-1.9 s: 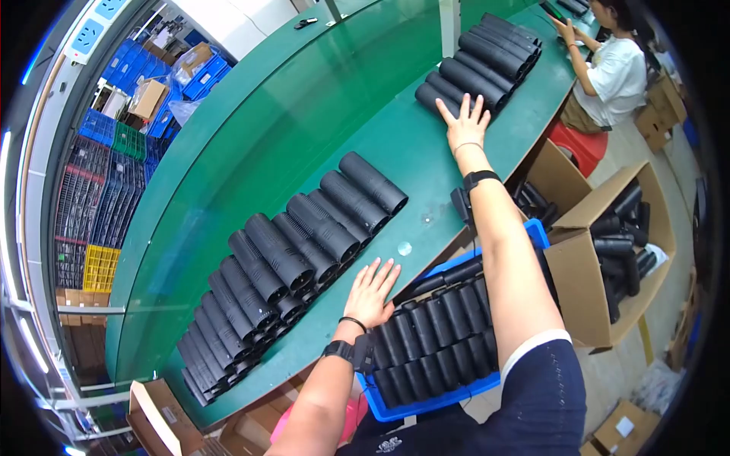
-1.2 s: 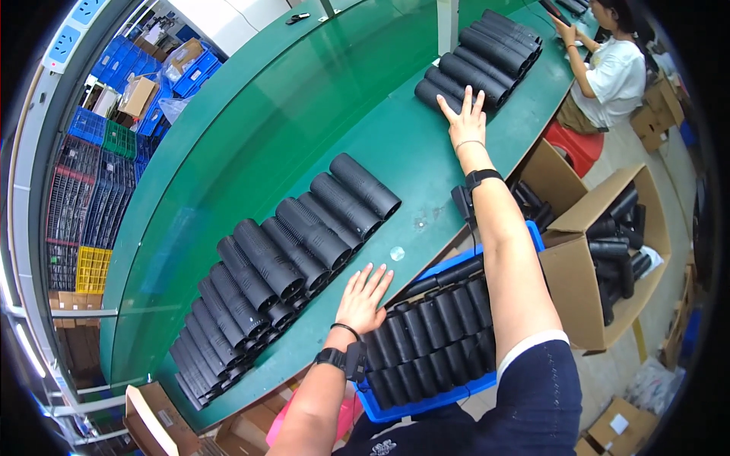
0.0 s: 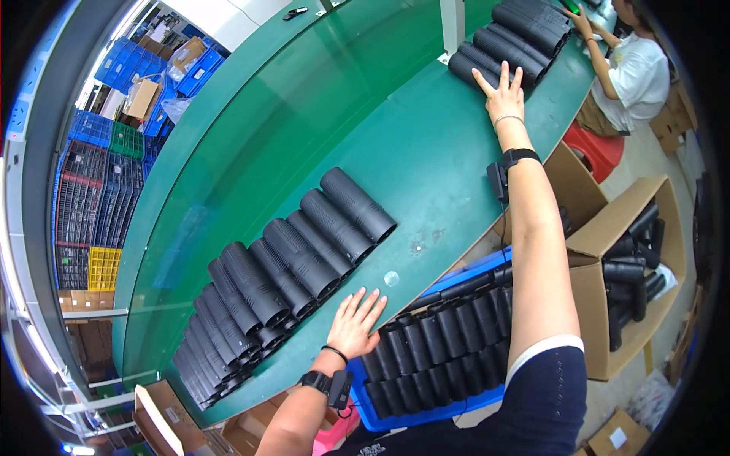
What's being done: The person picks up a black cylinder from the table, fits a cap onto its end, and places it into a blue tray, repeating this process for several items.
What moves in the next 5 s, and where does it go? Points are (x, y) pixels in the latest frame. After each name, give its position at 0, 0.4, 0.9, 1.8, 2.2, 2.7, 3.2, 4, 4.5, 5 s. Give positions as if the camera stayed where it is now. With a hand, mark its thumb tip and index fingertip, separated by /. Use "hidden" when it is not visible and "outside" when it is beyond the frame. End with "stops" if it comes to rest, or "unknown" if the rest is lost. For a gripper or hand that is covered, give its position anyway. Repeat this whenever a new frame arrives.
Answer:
stack of black cylinders: (511, 46) (517, 38) (523, 35) (525, 33) (522, 39) stops
black plastic cylinder: hidden hidden hidden hidden hidden hidden (532, 339) (390, 410) (350, 412) (204, 367)
left hand: (376, 333)/(385, 299) (375, 333)/(385, 299) (375, 336)/(384, 305) (374, 331)/(382, 301) (373, 334)/(382, 303) (368, 323)/(377, 288) (370, 321)/(381, 289) (373, 436)/(367, 418) (329, 452)/(325, 422) (181, 388)/(175, 379)
right hand: (501, 95)/(474, 66) (507, 85)/(484, 56) (517, 76)/(496, 47) (507, 76)/(502, 61) (502, 96)/(491, 70) (483, 348)/(483, 344) (524, 359)/(543, 347) (359, 450)/(366, 423) (335, 422)/(328, 415) (339, 412)/(335, 409)

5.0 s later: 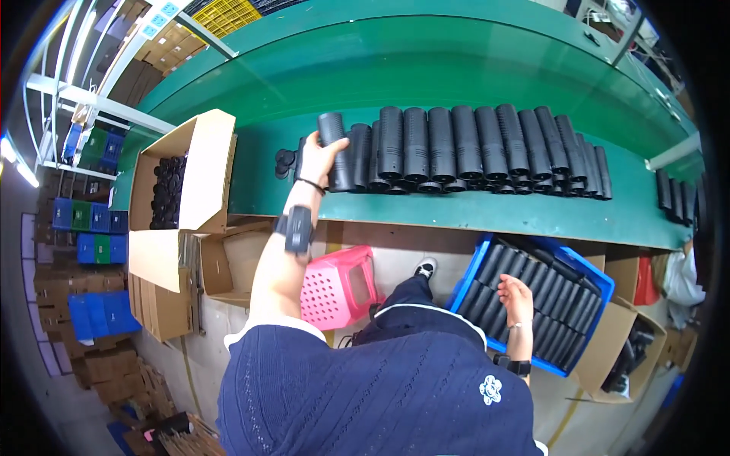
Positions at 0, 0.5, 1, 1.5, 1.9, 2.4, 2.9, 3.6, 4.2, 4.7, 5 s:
black plastic cylinder: (335, 150) (321, 153) (330, 149) (339, 151) stops
black plastic cylinder: hidden hidden hidden (570, 306) (531, 313) (529, 298) (519, 295) (466, 258) (366, 150) stops
black plastic cylinder: hidden hidden hidden hidden hidden (574, 315) (533, 312) (498, 282) (469, 270) (461, 240) (447, 243)
left hand: (347, 142)/(324, 131) (335, 140)/(322, 137) (380, 186)/(371, 166) (512, 305)/(518, 299) (529, 329)/(538, 307) (531, 316)/(532, 289) (517, 314)/(523, 285) (474, 276)/(465, 239) (378, 135)/(356, 125) (446, 253)/(456, 202) (441, 266)/(442, 222)
right hand: (509, 279)/(502, 276) (502, 311)/(501, 311) (539, 324)/(542, 321) (557, 312)/(564, 319) (561, 316)/(551, 315) (560, 320)/(565, 327) (544, 324)/(554, 304) (494, 296)/(505, 259) (470, 278)/(476, 240) (460, 261)/(469, 217) (463, 236)/(456, 218)

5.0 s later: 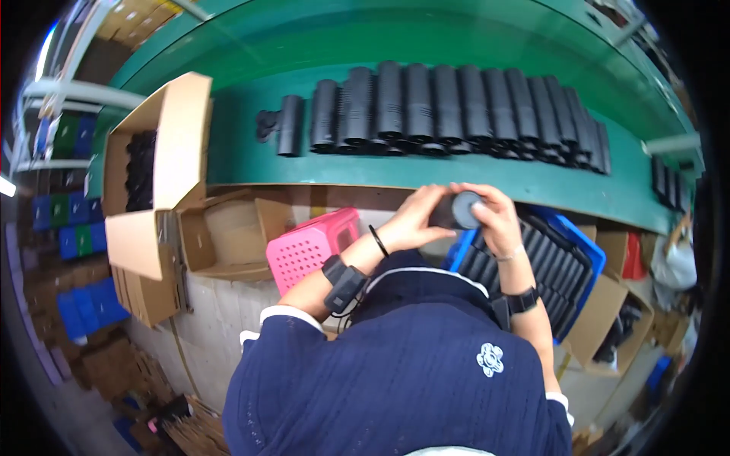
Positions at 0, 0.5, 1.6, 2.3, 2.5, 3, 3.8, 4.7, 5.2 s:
black plastic cylinder: (358, 105) (358, 105) (358, 105) (362, 103) (375, 125) (441, 200) (449, 180) (447, 174) (445, 174)
black plastic cylinder: (457, 211) (280, 123) (290, 117) (283, 119) stops
black plastic cylinder: (290, 125) (290, 125) (309, 118) (303, 118) stops
left hand: (450, 236)/(451, 188) (289, 120)/(271, 117) (295, 120)/(278, 118) (380, 101)/(349, 81) (384, 137)/(372, 96) (443, 217)/(445, 179) (452, 199)/(446, 161) stops
right hand: (477, 205)/(467, 184) (479, 202)/(469, 198) (475, 216)/(468, 213) (476, 217)/(469, 214) (471, 214)/(464, 207) (458, 204)/(449, 183) (451, 193)/(456, 163) (456, 184)/(454, 157) (440, 195)/(453, 155)

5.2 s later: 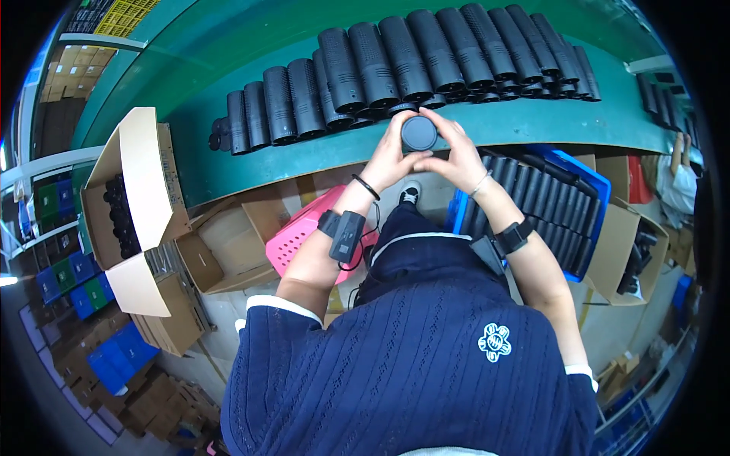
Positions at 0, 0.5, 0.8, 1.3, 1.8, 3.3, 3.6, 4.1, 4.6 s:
black plastic cylinder: (419, 135) (423, 132) (428, 142) (434, 145) (327, 132) hidden hidden hidden hidden
black plastic cylinder: hidden hidden hidden hidden hidden (552, 188) (576, 200) (580, 227) (582, 246)
left hand: (429, 159)/(415, 115) (430, 153)/(416, 115) (435, 162)/(421, 123) (446, 167)/(429, 128) (329, 97)/(297, 94) (481, 235)/(483, 222) (496, 225)/(496, 214) (556, 242)/(561, 206) (552, 260)/(564, 222)
right hand: (419, 159)/(423, 112) (421, 158)/(427, 109) (427, 166)/(432, 120) (435, 169)/(441, 126) (467, 170)/(461, 148) (524, 179)/(528, 166) (543, 199)/(558, 189) (540, 227)/(528, 213) (538, 222)/(522, 212)

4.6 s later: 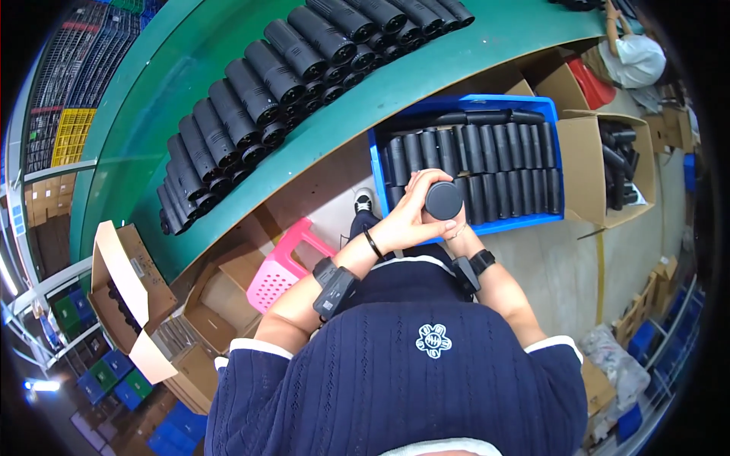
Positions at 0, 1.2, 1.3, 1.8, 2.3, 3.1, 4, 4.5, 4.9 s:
black plastic cylinder: (443, 203) outside outside outside stops
black plastic cylinder: hidden hidden hidden (508, 148) (463, 151) (532, 86) hidden hidden hidden
left hand: (453, 226)/(449, 178) (367, 134)/(357, 114) (366, 134)/(356, 114) (363, 133)/(356, 111) (362, 134)/(355, 111) stops
right hand: (451, 186)/(428, 184) (476, 19)/(487, 15) (473, 20)/(483, 15) (490, 122)/(490, 126) (451, 173)/(464, 153) (543, 108)/(523, 97) (515, 32)/(512, 33) (443, 155)/(441, 154) (440, 155)/(440, 156)

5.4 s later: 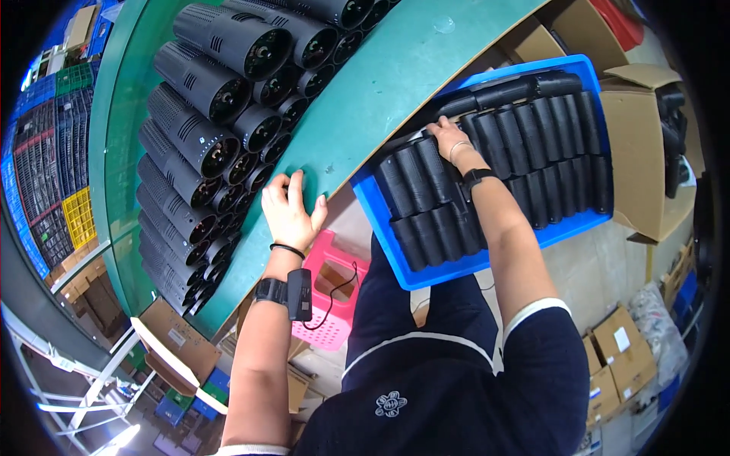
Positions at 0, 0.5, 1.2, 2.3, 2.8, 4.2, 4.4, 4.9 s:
black plastic cylinder: (446, 154) (454, 179) outside hidden outside hidden hidden hidden
right hand: (444, 137)/(433, 129) (475, 176)/(479, 151) (605, 50)/(606, 42) outside outside outside outside (392, 182)/(383, 178)

